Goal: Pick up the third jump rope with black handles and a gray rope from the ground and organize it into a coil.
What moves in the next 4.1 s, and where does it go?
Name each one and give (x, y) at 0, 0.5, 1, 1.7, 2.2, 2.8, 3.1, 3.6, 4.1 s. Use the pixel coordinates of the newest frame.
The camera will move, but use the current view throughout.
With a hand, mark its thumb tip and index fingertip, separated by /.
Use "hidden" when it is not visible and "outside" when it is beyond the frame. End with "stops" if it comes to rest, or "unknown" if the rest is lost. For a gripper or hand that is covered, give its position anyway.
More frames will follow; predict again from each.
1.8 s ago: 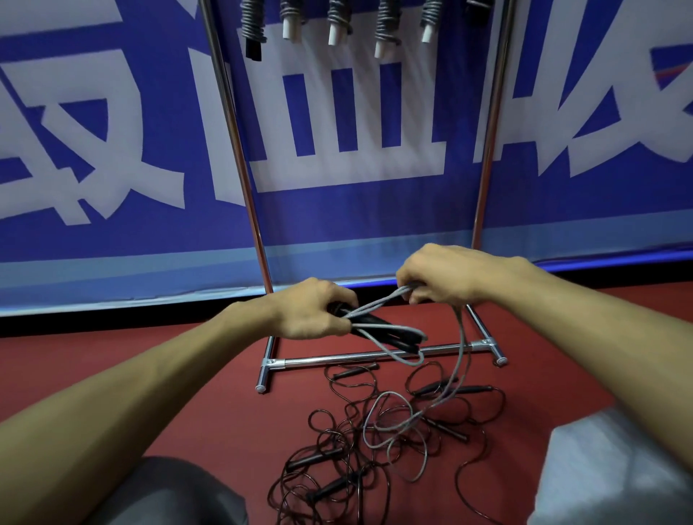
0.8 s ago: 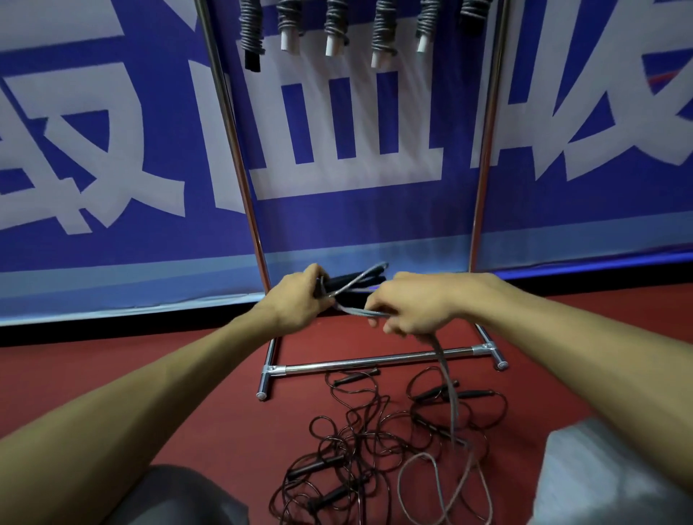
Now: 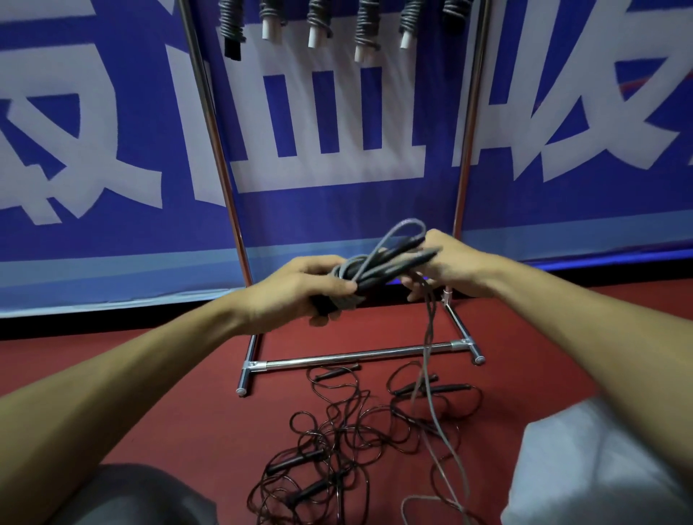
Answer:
gray jump rope with black handles: (366, 273) (329, 251) (336, 307) (365, 283) (326, 260) (341, 304) (358, 320) (331, 254) (303, 268)
left hand: (357, 292)/(359, 289) (322, 250)/(326, 253) (334, 325)/(339, 298) (354, 296)/(359, 299) (324, 255)/(331, 254) (333, 314)/(340, 298) (378, 340)/(374, 324) (328, 241)/(345, 246) (317, 273)/(299, 261)
right hand: (383, 262)/(390, 280) (370, 325)/(377, 312) (372, 306)/(365, 322) (390, 269)/(395, 283) (381, 305)/(389, 306) (353, 273)/(339, 277) (351, 280)/(370, 273) (352, 258)/(348, 278) (359, 304)/(362, 309)

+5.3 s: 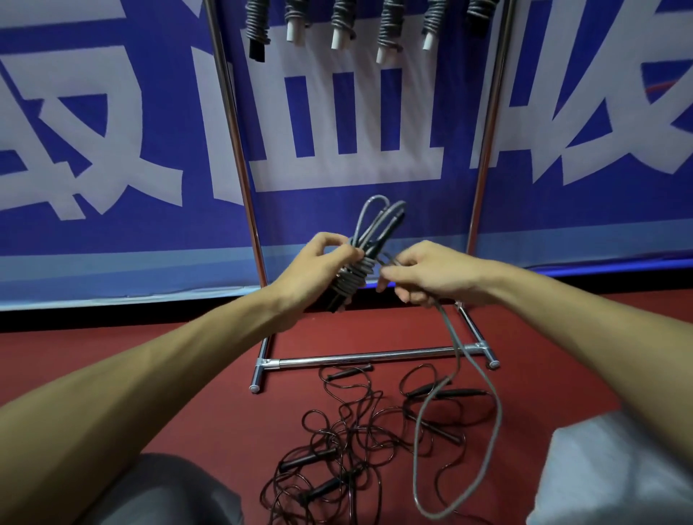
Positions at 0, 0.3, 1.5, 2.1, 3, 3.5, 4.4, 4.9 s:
gray jump rope with black handles: (361, 264) (346, 260) (387, 308) (344, 279) (373, 314) (329, 274) (374, 311) (363, 295)
left hand: (360, 250)/(361, 250) (350, 248)/(351, 243) (396, 298)/(402, 302) (348, 263)/(348, 253) (391, 325)/(392, 319) (341, 258)/(352, 253) (390, 331)/(393, 317) (375, 282)/(382, 278)
right hand: (379, 270)/(383, 293) (391, 300)/(392, 306) (411, 272)/(409, 279) (393, 303)/(395, 308) (382, 283)/(393, 286) (379, 299)/(385, 307) (376, 264)/(381, 272) (395, 253)/(404, 276)

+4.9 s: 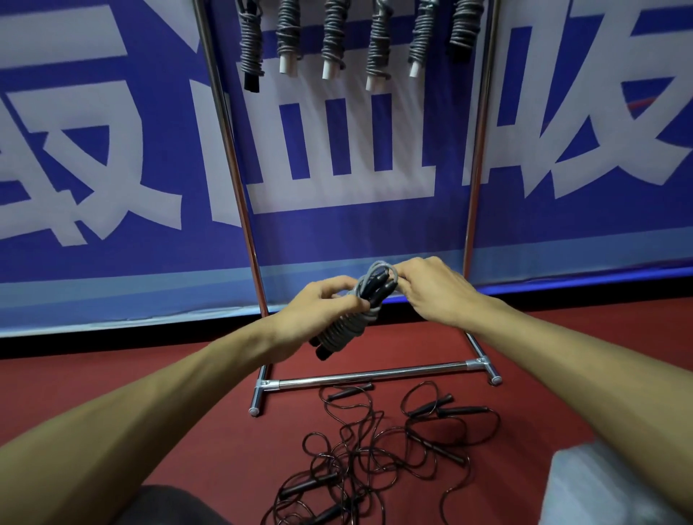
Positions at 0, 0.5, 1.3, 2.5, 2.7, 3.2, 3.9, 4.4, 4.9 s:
gray jump rope with black handles: (356, 317) (350, 301) (343, 307) (375, 280) (371, 285) (358, 300) (363, 314) (361, 295) (355, 317)
left hand: (367, 304)/(375, 299) (359, 277)/(373, 268) (351, 278)/(365, 285) (375, 280)/(385, 236) (378, 288)/(388, 243) (369, 309)/(370, 283) (373, 316)/(382, 302) (365, 303)/(364, 281) (365, 287)/(374, 295)
right hand: (387, 274)/(397, 296) (374, 288)/(374, 323) (372, 247)/(368, 253) (372, 271)/(399, 248) (376, 276)/(399, 246) (365, 297)/(379, 290) (399, 248)/(405, 273) (396, 244)/(395, 267) (399, 231)/(392, 252)

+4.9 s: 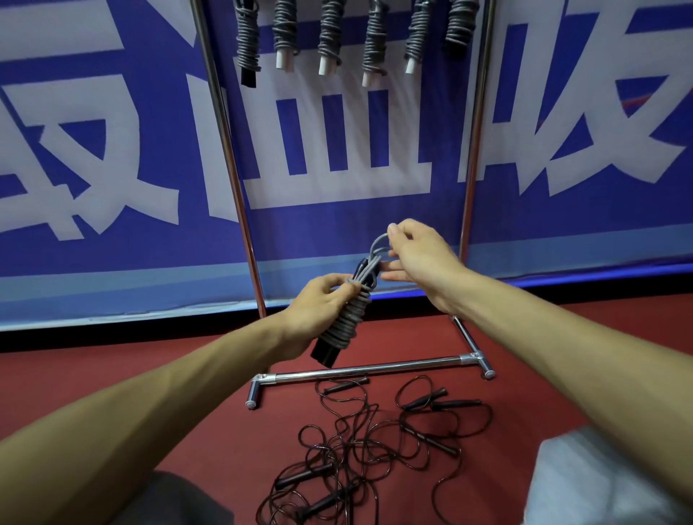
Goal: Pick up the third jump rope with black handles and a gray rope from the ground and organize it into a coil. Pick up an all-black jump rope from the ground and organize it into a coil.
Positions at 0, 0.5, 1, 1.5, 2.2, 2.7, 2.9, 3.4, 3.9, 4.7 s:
gray jump rope with black handles: (350, 311) (347, 327) (407, 187) (407, 86) (415, 11) (417, 18) (417, 22) (417, 22) hidden hidden
all-black jump rope: (457, 404) (457, 404) (457, 404) (457, 404) (457, 404) (457, 404) (457, 404) (457, 404) (457, 404) (429, 399)
left hand: (358, 281)/(367, 288) (361, 296)/(369, 304) (383, 134)/(404, 146) outside outside outside outside (406, 261)/(417, 265) (402, 403)/(412, 407) (403, 406)/(405, 403)
right hand: (392, 226)/(386, 247) (379, 228)/(383, 254) (384, 55)/(395, 90) outside outside outside outside (433, 244)/(426, 245) (451, 394)/(444, 397) (428, 401)/(427, 395)

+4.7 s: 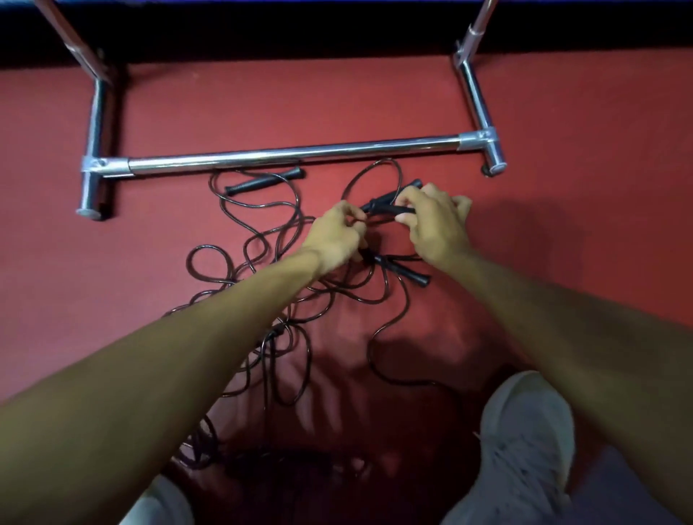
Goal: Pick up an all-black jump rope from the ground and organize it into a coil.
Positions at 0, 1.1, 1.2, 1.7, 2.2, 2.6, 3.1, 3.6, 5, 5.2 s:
all-black jump rope: (401, 210) (137, 8) outside outside (296, 189) outside hidden (181, 107) (175, 44) (265, 157)
left hand: (360, 224)/(363, 220) (122, 17)/(121, 47) outside/(122, 37) unknown
right hand: (400, 213)/(399, 204) (172, 52)/outside (192, 105)/(226, 55) (318, 146)/(307, 179) outside (394, 190)/(306, 151) (290, 247)/(256, 305) outside (402, 70)/(374, 86) outside

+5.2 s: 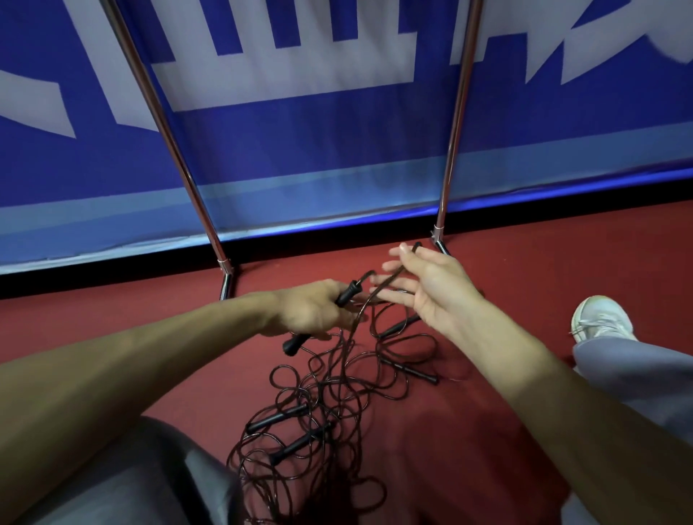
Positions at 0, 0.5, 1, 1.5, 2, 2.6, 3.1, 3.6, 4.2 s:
all-black jump rope: (341, 300) (333, 286) (313, 253) (323, 291) (346, 324) (312, 265) (317, 284) (340, 295) (319, 268)
left hand: (356, 318)/(373, 312) (371, 290)/(373, 297) (336, 219)/(341, 216) (345, 314)/(356, 311) (385, 338)/(381, 342) (334, 237)/(341, 246) (340, 297)/(353, 293) (365, 308)/(362, 322) (362, 258)/(360, 272)
right hand: (396, 247)/(385, 255) (411, 244)/(390, 261) (348, 326)/(339, 321) (387, 269)/(385, 251) (419, 261)/(415, 256) (359, 345)/(339, 320) (384, 276)/(370, 271) (418, 252)/(413, 247) (383, 314)/(363, 283)

